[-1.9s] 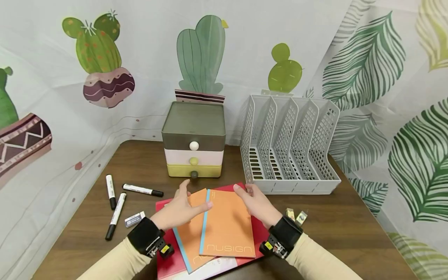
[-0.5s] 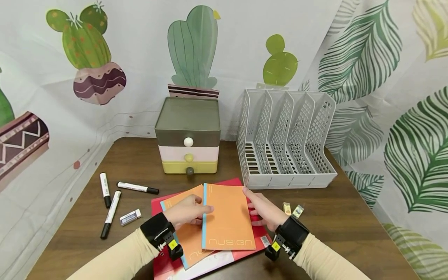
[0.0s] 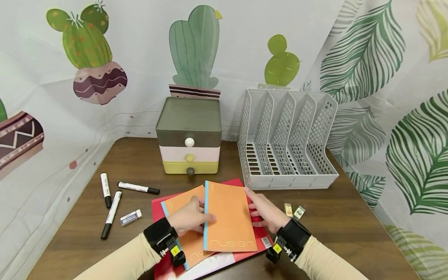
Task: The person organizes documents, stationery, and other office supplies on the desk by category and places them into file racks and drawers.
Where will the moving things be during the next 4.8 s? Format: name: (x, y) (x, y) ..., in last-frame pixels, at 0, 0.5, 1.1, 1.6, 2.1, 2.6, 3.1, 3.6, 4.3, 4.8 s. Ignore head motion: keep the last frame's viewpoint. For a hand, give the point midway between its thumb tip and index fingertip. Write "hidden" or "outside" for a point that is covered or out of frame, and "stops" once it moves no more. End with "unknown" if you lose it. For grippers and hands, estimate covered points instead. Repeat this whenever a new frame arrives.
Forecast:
orange notebook with blue spine: (229, 216) (229, 215) (225, 193) (223, 195) (223, 196) (226, 201) (243, 193) (298, 145) (295, 123) (284, 125)
left hand: (208, 211) (211, 207) (202, 187) (203, 189) (206, 188) (208, 187) (220, 185) (230, 162) (245, 162) (246, 163)
right hand: (244, 193) (245, 192) (246, 179) (238, 180) (235, 182) (230, 195) (246, 188) (295, 151) (294, 131) (284, 130)

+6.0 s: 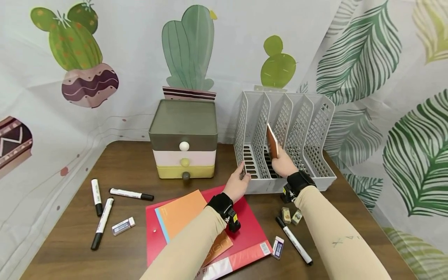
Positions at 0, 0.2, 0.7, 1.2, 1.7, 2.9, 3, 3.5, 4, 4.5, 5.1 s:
left hand: (243, 167) (243, 167) (243, 166) (243, 167) (243, 167) (242, 166) (239, 166) (203, 179) (179, 202) (168, 213) (170, 217)
right hand: (270, 146) (269, 147) (267, 143) (267, 142) (267, 142) (279, 127) (278, 126) (248, 147) (226, 179) (217, 192) (215, 196)

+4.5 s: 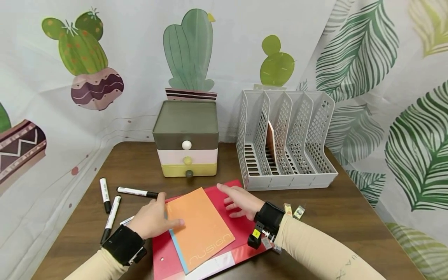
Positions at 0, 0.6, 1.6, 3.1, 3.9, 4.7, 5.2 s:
orange notebook with blue spine: (198, 229) (198, 229) (199, 226) (215, 190) (210, 194) (211, 197) (214, 198)
left hand: (171, 209) (173, 214) (173, 215) (186, 176) (193, 185) (194, 185) (197, 185)
right hand: (218, 189) (216, 193) (207, 204) (231, 176) (226, 180) (225, 178) (218, 195)

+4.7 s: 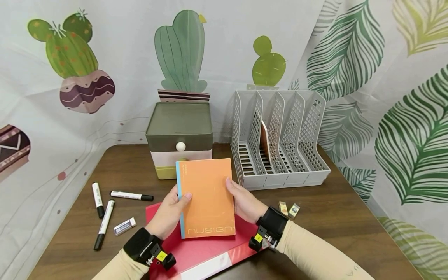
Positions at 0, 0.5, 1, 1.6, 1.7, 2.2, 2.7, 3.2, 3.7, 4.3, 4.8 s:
orange notebook with blue spine: (206, 198) (209, 199) (215, 196) (255, 155) (262, 151) (287, 141) (298, 134) (304, 116) (283, 116) (273, 122) (272, 131)
left hand: (189, 186) (192, 186) (197, 186) (209, 174) (214, 171) (234, 161) (239, 161) stops
right hand: (220, 179) (213, 196) (220, 193) (255, 159) (263, 156) (286, 147) (297, 141) (300, 128) (283, 124) (272, 131) (269, 138)

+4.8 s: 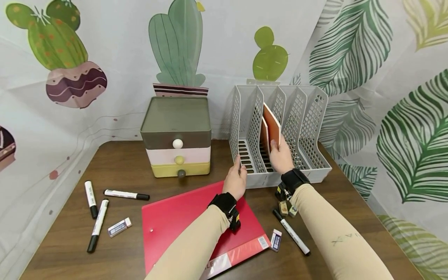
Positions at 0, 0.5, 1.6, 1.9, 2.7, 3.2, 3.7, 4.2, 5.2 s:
orange notebook with blue spine: (272, 128) (270, 134) (270, 139) (269, 137) (267, 136) (266, 133) (265, 132) (265, 133) (269, 136)
right hand: (269, 135) (267, 139) (268, 147) (267, 144) (265, 141) (263, 139) (262, 139) (259, 139) (273, 130)

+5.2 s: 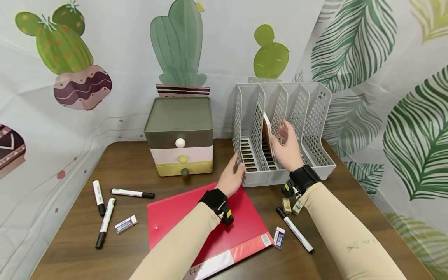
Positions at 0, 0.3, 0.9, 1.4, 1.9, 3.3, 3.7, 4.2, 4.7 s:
red clip file folder: (209, 232) (209, 232) (209, 232) (209, 232) (206, 229) (210, 211) (211, 204) (208, 207) (200, 206)
left hand: (236, 158) (214, 160) (172, 191) (161, 209) (156, 210) (149, 197) (170, 204) (168, 205) (163, 206)
right hand: (275, 128) (270, 131) (244, 177) (243, 193) (243, 200) (249, 187) (250, 181) (248, 178) (232, 198)

